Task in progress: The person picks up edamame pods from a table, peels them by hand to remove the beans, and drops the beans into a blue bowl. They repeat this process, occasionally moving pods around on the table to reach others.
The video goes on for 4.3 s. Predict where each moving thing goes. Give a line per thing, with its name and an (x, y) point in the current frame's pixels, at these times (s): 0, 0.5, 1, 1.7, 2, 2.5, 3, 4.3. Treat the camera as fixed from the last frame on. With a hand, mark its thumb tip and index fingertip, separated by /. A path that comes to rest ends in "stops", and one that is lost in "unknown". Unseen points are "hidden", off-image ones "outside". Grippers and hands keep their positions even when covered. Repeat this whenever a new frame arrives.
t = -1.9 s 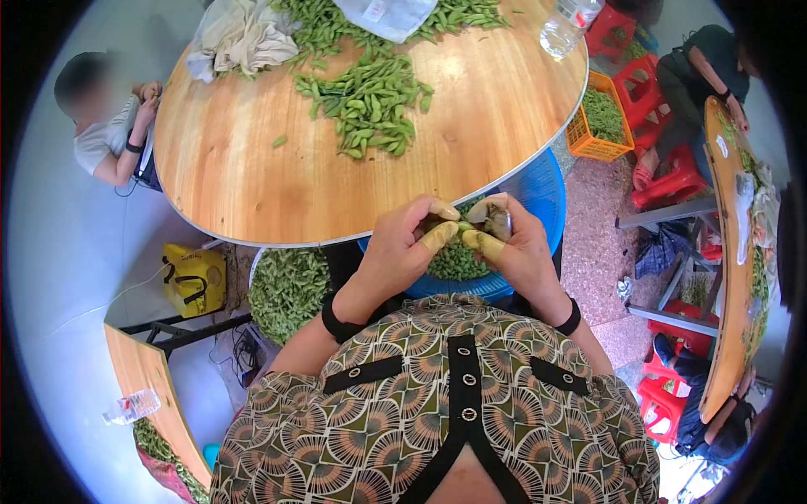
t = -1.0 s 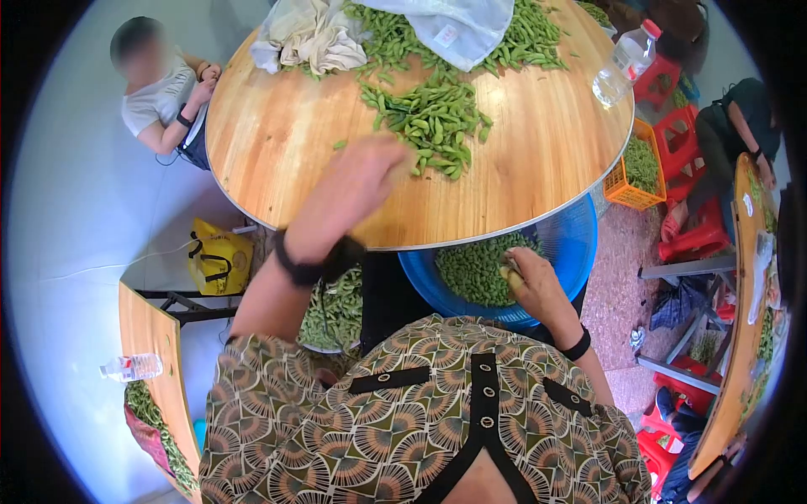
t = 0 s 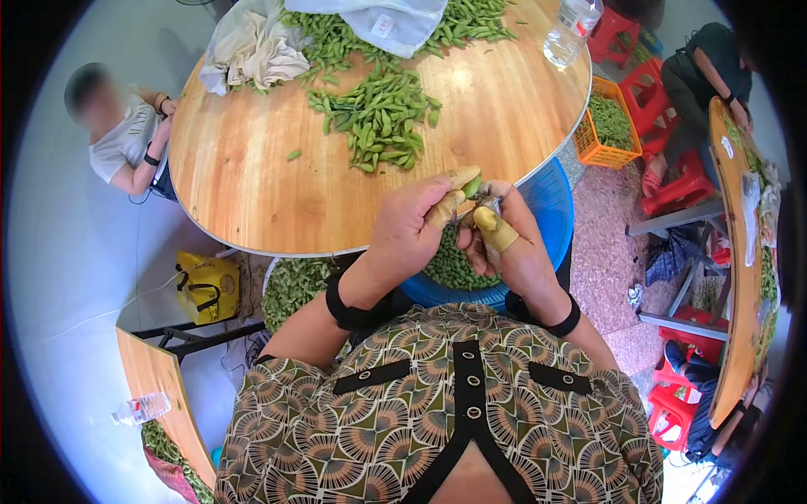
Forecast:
small metal peeling blade: (490, 208) (506, 259) (494, 247) (491, 228) (488, 224) (469, 266) (473, 262) (464, 260)
green edamame pod: (472, 186) (480, 216) (473, 222) (468, 217) (474, 232) hidden hidden hidden
dark green leaf: (340, 120) (340, 120) (340, 120) (340, 120) (340, 120) (334, 124) (327, 129) (319, 173)
left hand: (453, 199)/(468, 174) (472, 227)/(484, 211) (467, 235)/(468, 219) (462, 224)/(468, 213) (457, 241)/(461, 232) (324, 146)/(322, 135) (314, 127)/(317, 122) (302, 184)/(295, 176)
right hand: (481, 206)/(468, 197) (492, 225)/(474, 216) (485, 225)/(474, 224) (470, 228)/(477, 215) (468, 235)/(463, 225) (466, 273)/(466, 264) (468, 271)/(466, 264) (457, 266)/(455, 255)

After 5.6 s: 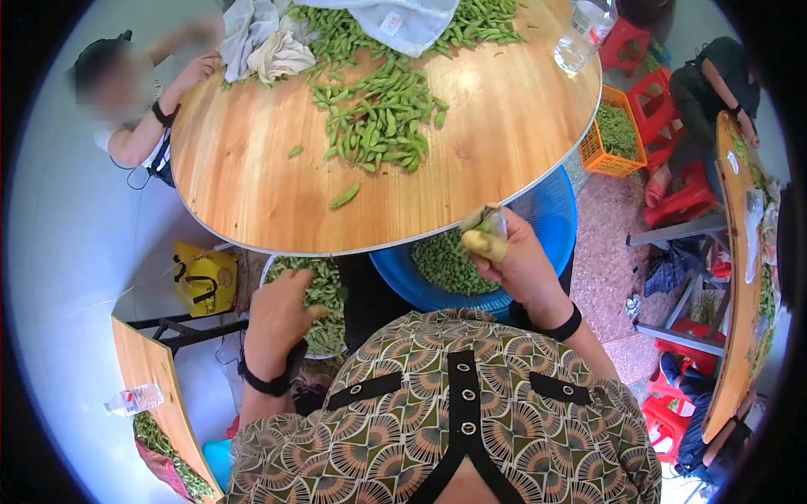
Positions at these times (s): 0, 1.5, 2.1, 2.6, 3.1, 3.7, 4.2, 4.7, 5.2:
small metal peeling blade: (497, 224) (512, 225) (498, 238) (505, 271) (504, 251) (506, 241) (516, 251) (506, 247) (510, 286)
green edamame pod: (477, 219) (488, 220) (471, 220) (476, 230) (476, 234) (476, 237) (485, 249) hidden hidden
green edamame pod: hidden (469, 220) hidden hidden (458, 221) (466, 230) (475, 231) (484, 233) (487, 257)
left hand: (337, 301)/(330, 289) (470, 236)/(471, 220) (462, 240)/(472, 218) (470, 251)/(475, 234) (462, 235)/(457, 238) (466, 248)/(469, 235) (472, 258)/(481, 245) (472, 252)/(483, 225) (472, 261)/(487, 241)
right hand: (467, 237)/(469, 233) (501, 221)/(481, 216) (490, 234)/(475, 225) (498, 238)/(476, 235) (487, 253)/(484, 242) (495, 243)/(495, 222) (495, 256)/(496, 239) (499, 245)/(484, 236) (501, 251)/(479, 242)

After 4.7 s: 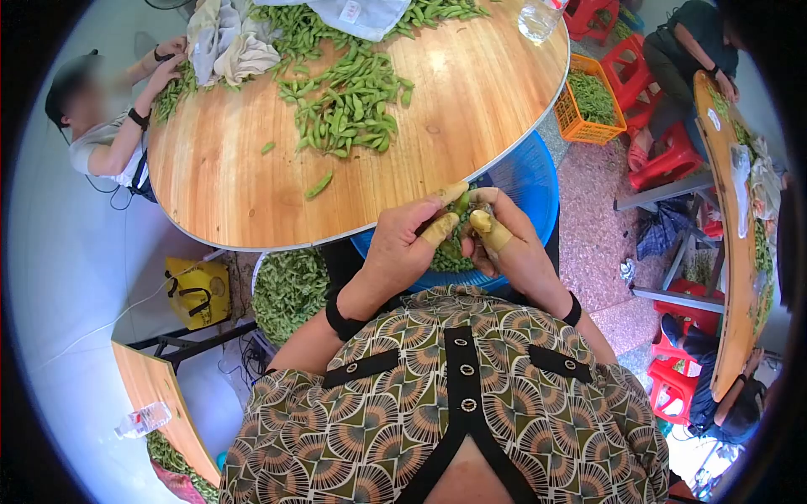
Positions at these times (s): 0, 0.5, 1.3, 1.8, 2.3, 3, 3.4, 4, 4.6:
small metal peeling blade: (484, 214) (492, 253) (486, 225) (477, 214) (459, 237) (456, 218) (465, 215) (490, 252) (484, 218)
long green edamame pod: (319, 185) (319, 185) (319, 185) (319, 185) (320, 185) (429, 199) (444, 200) (457, 212) (457, 215)
green edamame pod: (460, 203) (465, 226) (458, 219) (457, 239) hidden hidden hidden hidden hidden
left hand: (450, 224)/(458, 195) (450, 232)/(464, 210) (441, 221)/(448, 214) (443, 244)/(454, 237) (322, 188)/(315, 181) (419, 212)/(424, 198) (429, 210)/(441, 189) (449, 224)/(448, 206) (449, 218)/(448, 201)
right hand: (477, 213)/(460, 206) (478, 218)/(455, 212) (468, 228)/(473, 203) (467, 234)/(460, 225) (453, 245)/(452, 235) (450, 220)/(432, 211) (459, 214)/(444, 204) (471, 216)/(455, 210) (467, 219)/(469, 199)

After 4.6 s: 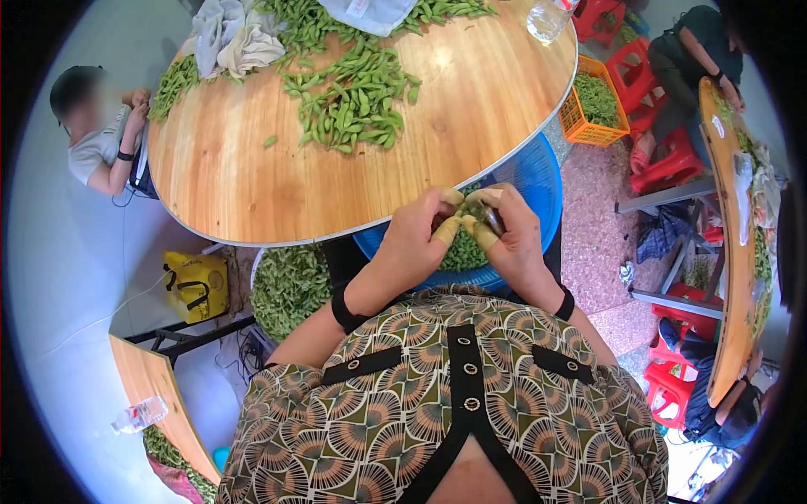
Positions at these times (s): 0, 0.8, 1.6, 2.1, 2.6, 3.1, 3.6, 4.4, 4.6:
small metal peeling blade: (490, 218) (490, 213) (503, 223) (510, 214) (497, 216) (515, 207) (511, 212) (473, 227) (474, 226)
long green edamame pod: (463, 214) (461, 228) (468, 219) (464, 223) (462, 233) (470, 216) (472, 223) hidden hidden
left hand: (454, 218)/(454, 200) (454, 228)/(453, 188) (465, 226)/(470, 217) (468, 230)/(473, 213) (467, 242)/(471, 235) (454, 222)/(454, 217) (461, 234)/(465, 225) (453, 233)/(454, 220) (439, 247)/(437, 237)
right hand: (473, 219)/(475, 198) (470, 234)/(462, 220) (481, 229)/(487, 222) (480, 229)/(487, 217) (483, 226)/(479, 216) (489, 214)/(491, 205) (485, 217)/(490, 209) (463, 233)/(457, 211) (460, 233)/(450, 219)

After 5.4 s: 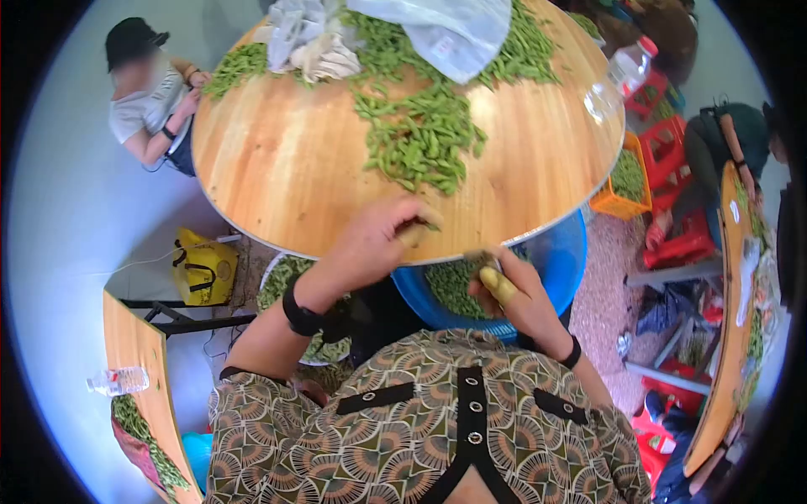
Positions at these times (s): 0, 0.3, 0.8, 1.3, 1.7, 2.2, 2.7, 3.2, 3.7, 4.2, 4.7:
small metal peeling blade: (489, 263) (494, 269) (500, 275) (501, 284) (516, 310) (506, 298) (494, 285) (508, 267) (517, 303) (526, 277) (503, 283)
small green edamame pod: (430, 226) (473, 250) (485, 261) (486, 274) hidden hidden hidden hidden hidden hidden hidden
green edamame pod: hidden hidden hidden hidden hidden hidden (409, 196) (489, 253) (502, 266) (504, 267) hidden
left hand: (419, 231)/(430, 221) (468, 255)/(466, 241) (477, 268)/(474, 253) (478, 282)/(482, 266) (487, 288)/(491, 284) (362, 249)/(361, 241) (388, 200)/(398, 190) (478, 265)/(487, 247) (490, 269)/(497, 257) (492, 270)/(497, 262) (402, 201)/(400, 193)
right hand: (485, 272)/(471, 262) (490, 272)/(477, 257) (493, 281)/(485, 266) (498, 284)/(490, 263) (500, 282)/(490, 286) (500, 303)/(500, 294) (486, 293)/(478, 283) (501, 271)/(488, 252) (510, 276)/(495, 266) (512, 272)/(520, 254) (497, 288)/(500, 278)

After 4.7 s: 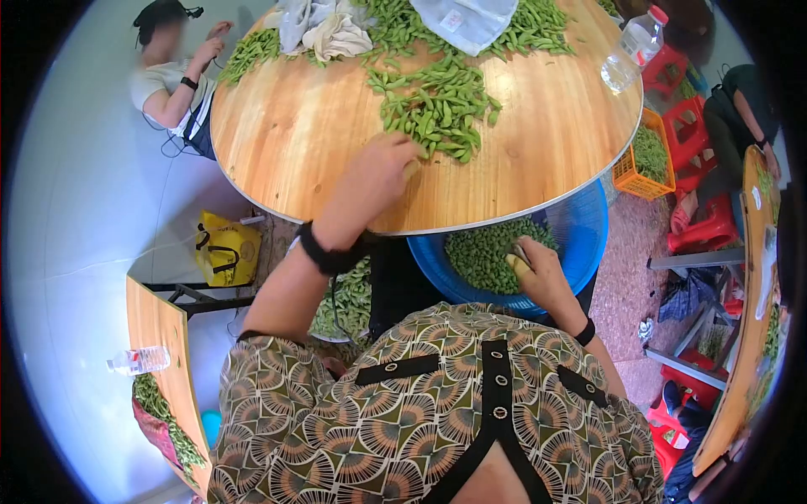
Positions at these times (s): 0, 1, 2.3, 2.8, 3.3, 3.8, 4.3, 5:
small metal peeling blade: (521, 255) (511, 245) (524, 240) (514, 253) (514, 260) (511, 264) (528, 209) (547, 235)
green edamame pod: (421, 152) (493, 228) (508, 238) hidden hidden hidden hidden hidden
bunch of green edamame pods: (435, 123) (435, 123) (435, 123) (438, 116) (420, 143) stops
green edamame pod: hidden hidden hidden hidden hidden hidden (507, 183) (535, 227)
left hand: (415, 169)/(412, 161) (482, 232)/(477, 225) (493, 244)/(495, 236) (454, 134)/(467, 97) (397, 83)/(399, 80) (397, 86)/(398, 80) (501, 191)/(505, 176) (520, 240)/(530, 223)
right hand: (515, 259)/(517, 249) (508, 249)/(501, 229) (509, 250)/(506, 241) (506, 261)/(508, 249) (506, 267)/(508, 253) (502, 272)/(503, 258) (519, 214)/(502, 204) (540, 235)/(527, 218)

